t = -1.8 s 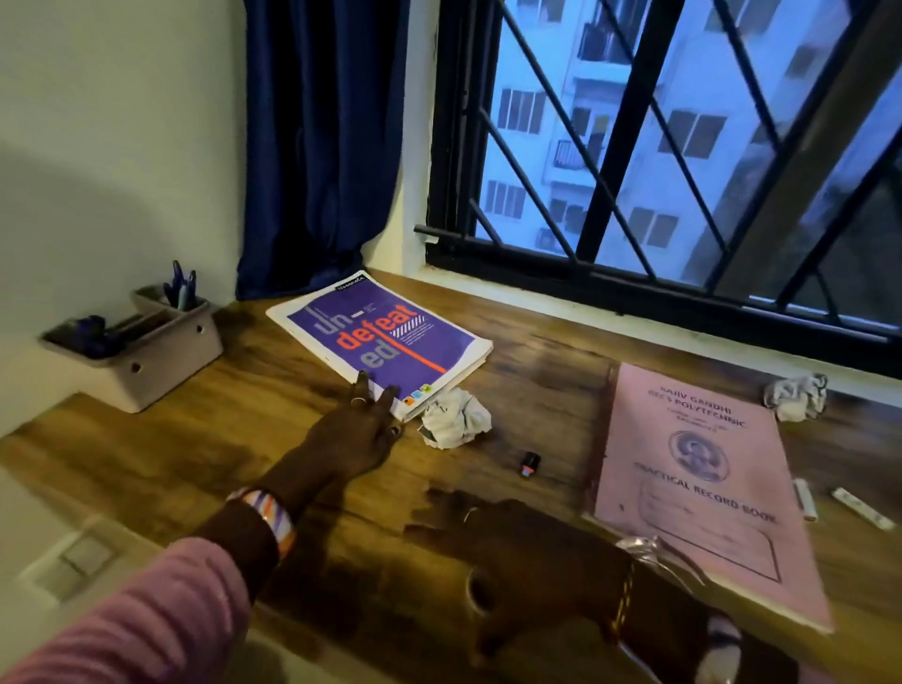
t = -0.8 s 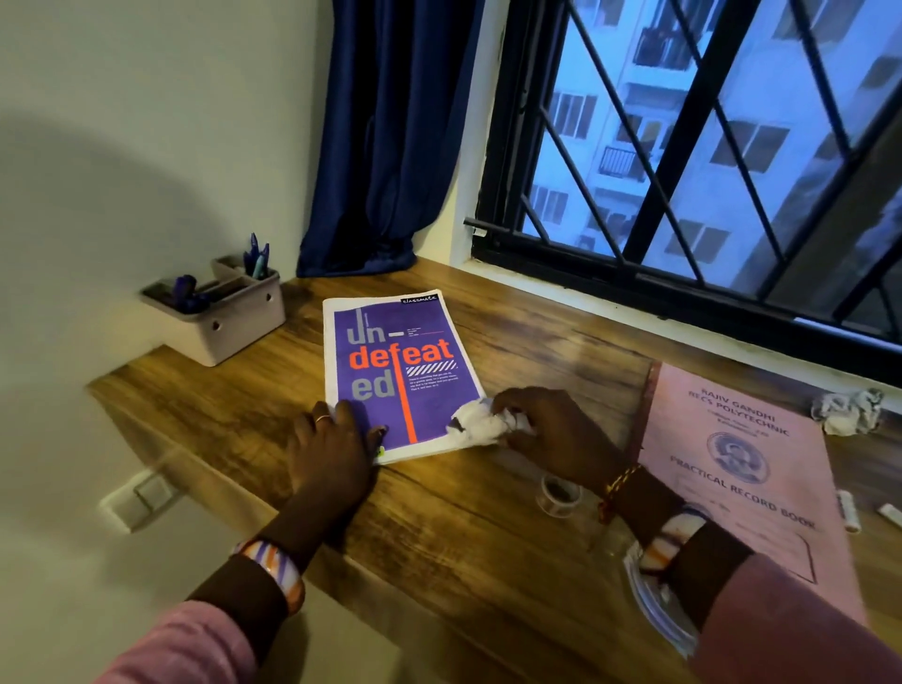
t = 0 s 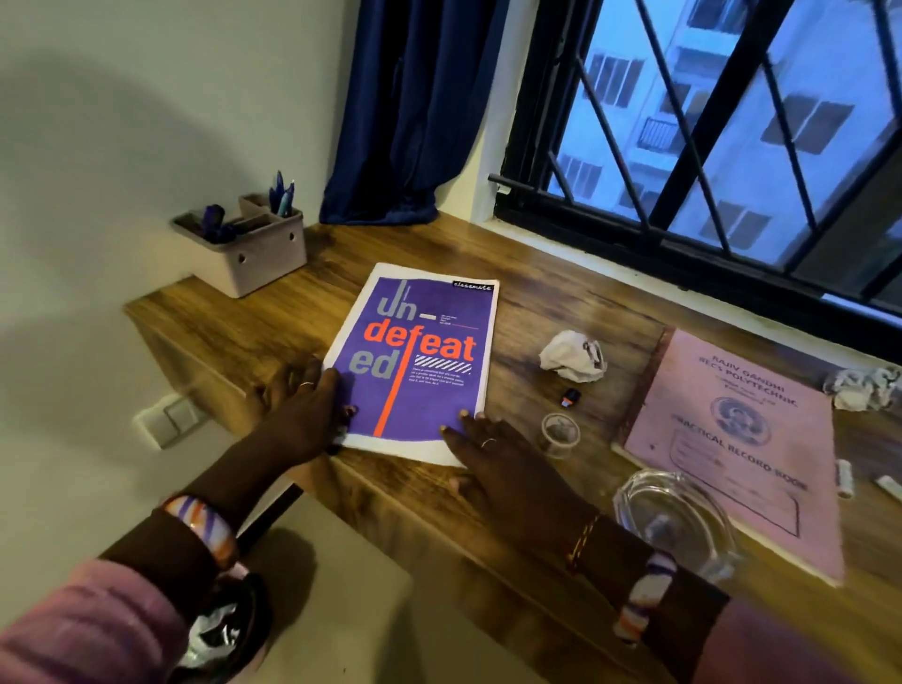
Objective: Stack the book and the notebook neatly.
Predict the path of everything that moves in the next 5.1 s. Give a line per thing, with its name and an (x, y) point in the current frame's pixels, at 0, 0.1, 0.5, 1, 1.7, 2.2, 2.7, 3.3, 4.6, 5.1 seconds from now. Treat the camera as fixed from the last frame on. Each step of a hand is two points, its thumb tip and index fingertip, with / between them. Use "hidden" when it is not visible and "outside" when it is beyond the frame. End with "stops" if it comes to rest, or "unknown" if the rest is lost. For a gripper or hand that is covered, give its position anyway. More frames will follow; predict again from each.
purple notebook: (416, 361) (417, 364) (426, 392) (380, 492) stops
pink record book: (736, 440) (736, 440) (736, 440) (736, 440) (742, 444) (764, 385) (585, 392) (413, 398) (429, 406) (429, 406)
left hand: (345, 421)/(333, 381) (348, 405)/(336, 383) (325, 446)/(328, 396) (506, 558)/(485, 516) (669, 405)/(623, 403) (708, 313)/(686, 336) (478, 338)/(470, 369) (322, 365)/(322, 394) (794, 518)/(737, 460) outside
right hand: (449, 470)/(438, 412) (446, 471)/(434, 418) (460, 564)/(445, 507) outside/(533, 632) (824, 542)/(812, 539) (824, 492)/(805, 475) (698, 483)/(677, 449) (500, 455)/(491, 448) outside/(888, 550) outside

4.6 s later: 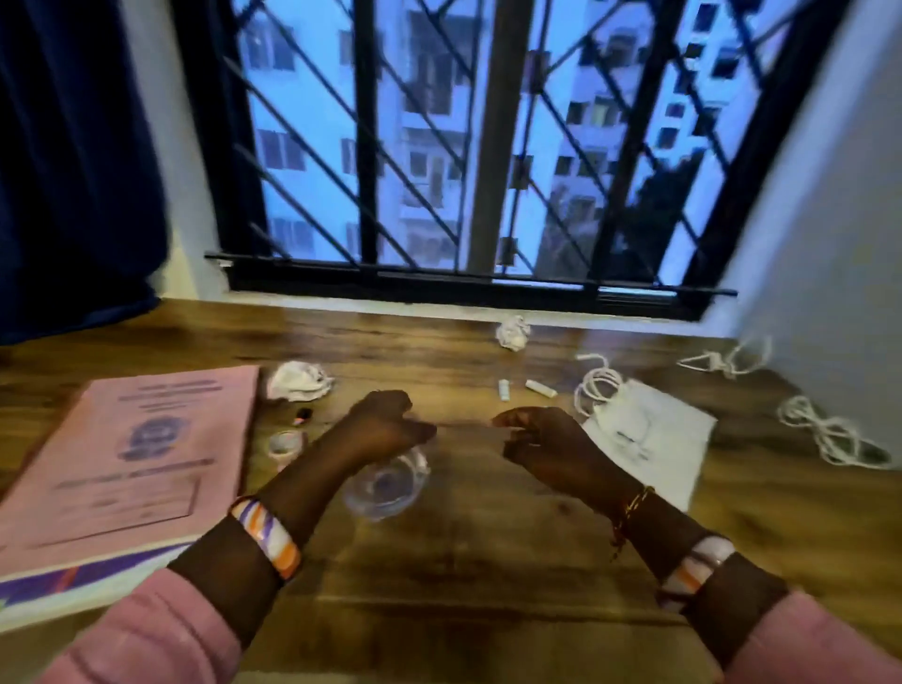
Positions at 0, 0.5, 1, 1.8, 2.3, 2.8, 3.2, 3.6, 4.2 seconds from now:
white spiral notepad: (651, 437) (662, 436) (688, 456) (464, 356) (146, 277) (122, 437) (111, 436) (112, 435) (124, 413)
left hand: (434, 424)/(408, 404) (615, 448)/(584, 433) (642, 459)/(650, 458) (388, 393)/(412, 383) (30, 320)/(54, 331) (73, 460)/(29, 439) (40, 507)/(29, 453) (35, 505)/(26, 477) (73, 603)/(90, 483)
right hand: (498, 446)/(490, 418) (667, 501)/(665, 467) (769, 467)/(740, 469) (515, 290)/(497, 281) (154, 167)/(132, 168) (118, 451)/(165, 401) (86, 529)/(141, 423) (94, 519)/(128, 430) (115, 589)/(145, 490)

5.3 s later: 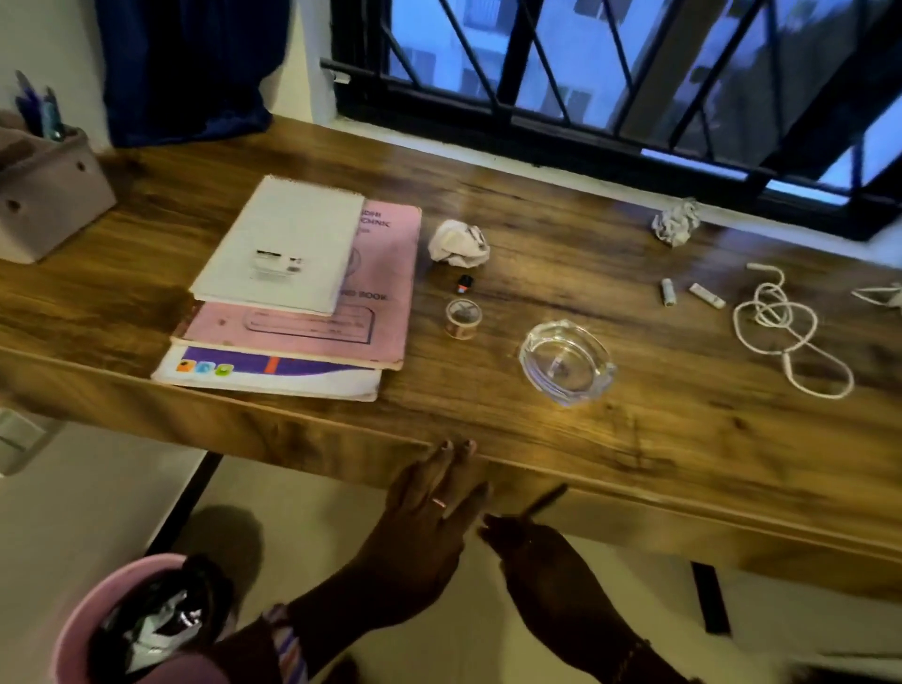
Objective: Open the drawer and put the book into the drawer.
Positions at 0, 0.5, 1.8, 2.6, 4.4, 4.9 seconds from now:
purple notebook: (271, 372) (271, 372) (271, 372) (271, 372) hidden outside
pink record book: (338, 296) (338, 296) (338, 296) (338, 296) hidden (764, 658)
white spiral notepad: (282, 244) (282, 244) (282, 244) (282, 244) hidden (732, 551)
wooden drawer: (662, 515) (662, 515) (724, 627) outside outside outside
left hand: (465, 537)/(485, 479) (565, 534)/(575, 551) outside outside unknown
right hand: (495, 545)/(475, 507) (747, 570)/(756, 564) outside outside unknown

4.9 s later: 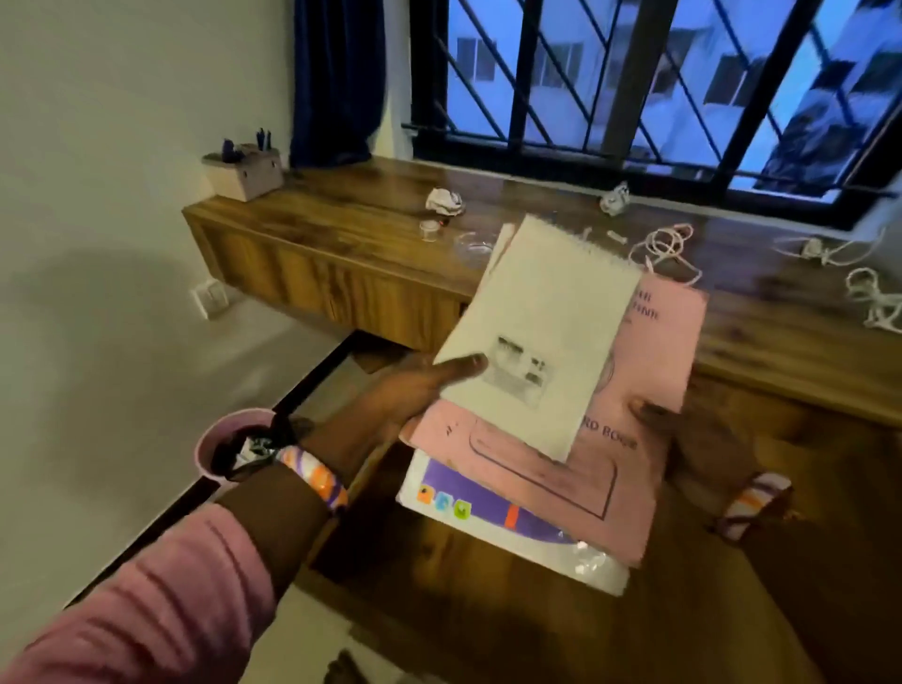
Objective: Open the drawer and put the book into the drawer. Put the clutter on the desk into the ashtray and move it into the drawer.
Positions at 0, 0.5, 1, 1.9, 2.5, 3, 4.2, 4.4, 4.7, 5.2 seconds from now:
purple notebook: (507, 525) (435, 610) (525, 408) (525, 408) hidden hidden hidden hidden hidden hidden
pink record book: (578, 430) (512, 520) (512, 526) (558, 404) (558, 404) (558, 404) hidden hidden hidden hidden
white spiral notepad: (538, 331) (463, 470) (443, 511) (492, 355) (492, 355) (492, 355) hidden hidden hidden hidden
wooden drawer: (648, 550) (648, 550) (648, 550) (657, 551) (665, 446) (643, 417) hidden hidden hidden hidden
white battery: (585, 234) (585, 234) (585, 234) (585, 234) (585, 234) (585, 234) (585, 234) (585, 234) (583, 234) (478, 224)
white battery: (616, 237) (616, 237) (616, 237) (616, 237) (616, 237) (616, 237) (616, 237) (616, 237) (582, 231) (517, 221)
left hand: (487, 372)/(487, 389) (436, 474)/(406, 450) (446, 558)/(431, 520) (498, 640)/(525, 593) (568, 448)/(620, 344) (575, 393)/(610, 324) (601, 264)/(593, 266) (591, 232)/(578, 227) (583, 233)/(579, 232) (479, 226)/(466, 229)

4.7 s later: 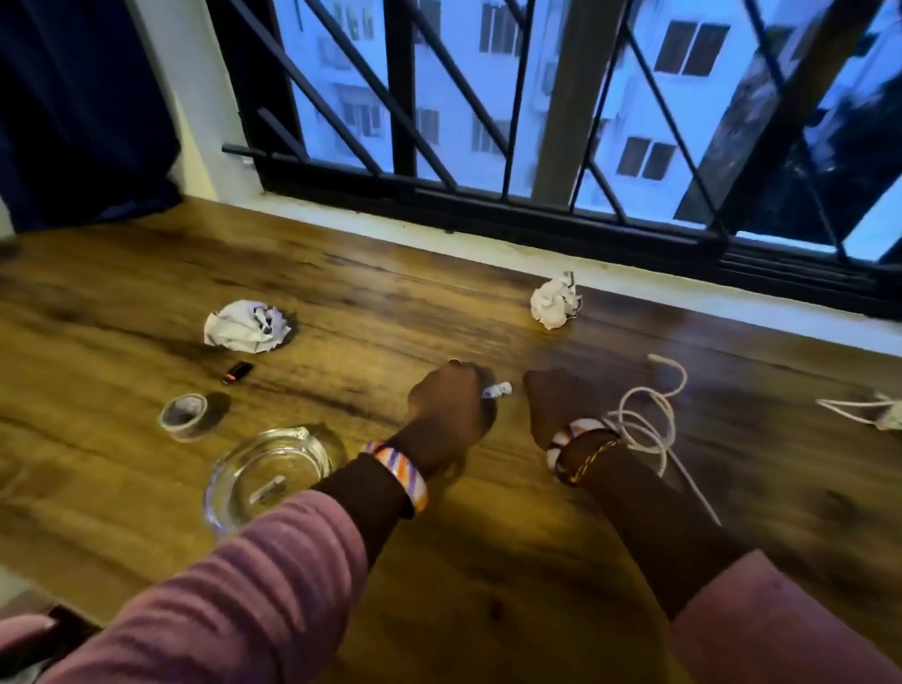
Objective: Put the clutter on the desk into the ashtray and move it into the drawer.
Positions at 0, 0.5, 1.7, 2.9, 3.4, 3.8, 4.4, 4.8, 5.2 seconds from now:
crumpled paper ball: (247, 326) (247, 326) (247, 326) (247, 326) (273, 323) (172, 279) (212, 283) stops
crumpled paper ball: (555, 300) (555, 300) (555, 300) (555, 300) (555, 300) (555, 300) (539, 296) (416, 314) (399, 332)
white battery: (496, 391) (249, 445) hidden hidden hidden hidden hidden hidden hidden
white battery: (487, 409) (333, 441) hidden hidden hidden hidden hidden hidden hidden
glass ashtray: (271, 479) (271, 479) (396, 456) (406, 454) stops
left hand: (494, 393)/(489, 382) (246, 457)/(228, 456) (427, 544)/(452, 504) (645, 555)/(612, 468) (284, 351)/(281, 300) (170, 267)/(171, 223) (303, 328)/(328, 292) (345, 375)/(370, 342) (190, 560)/(206, 545)
right hand: (538, 405)/(530, 389) (336, 448)/(329, 438) (471, 564)/(463, 468) (775, 627)/(802, 564) (415, 391)/(436, 346) (282, 357)/(291, 317) (512, 313)/(510, 291) (431, 318)/(406, 306) (223, 552)/(179, 497)

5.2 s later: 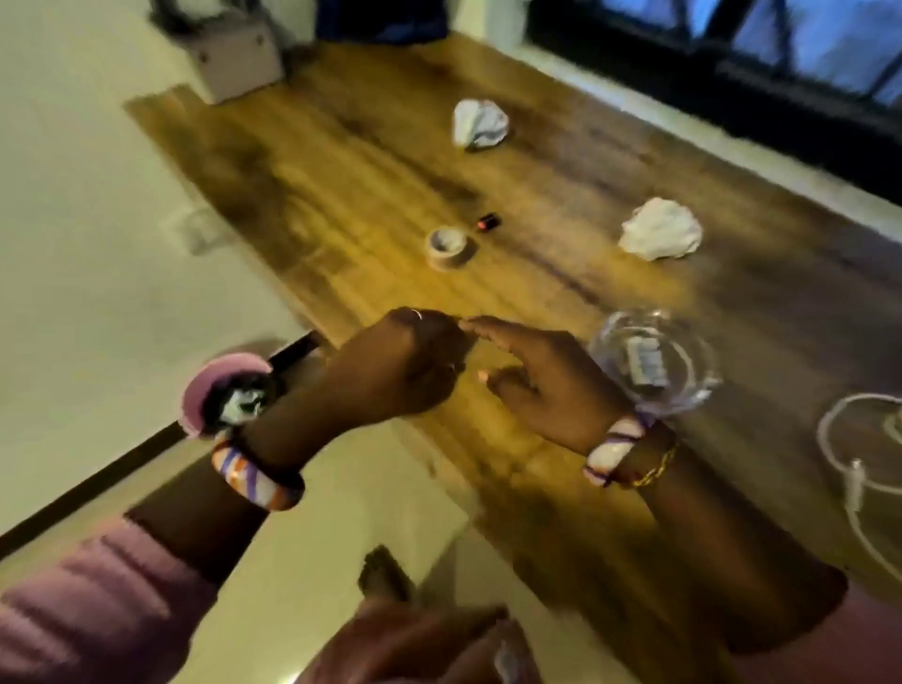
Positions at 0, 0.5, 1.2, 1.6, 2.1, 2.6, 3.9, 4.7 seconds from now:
white battery: hidden (521, 488) (521, 488) (521, 488) (521, 488) (514, 483) (394, 363) hidden
glass ashtray: (653, 361) (653, 361) (653, 361) (653, 361) (653, 361) (653, 361) (653, 361) (637, 340)
left hand: (447, 369)/(457, 363) (119, 657)/(135, 595) outside outside (406, 594)/(413, 563) (440, 502)/(446, 486) (347, 370)/(388, 349) (620, 322)/(604, 337)
right hand: (482, 374)/(457, 314) (288, 637)/(262, 536) outside outside (437, 636)/(430, 602) (513, 487)/(507, 463) (412, 362)/(400, 361) (653, 309)/(664, 306)

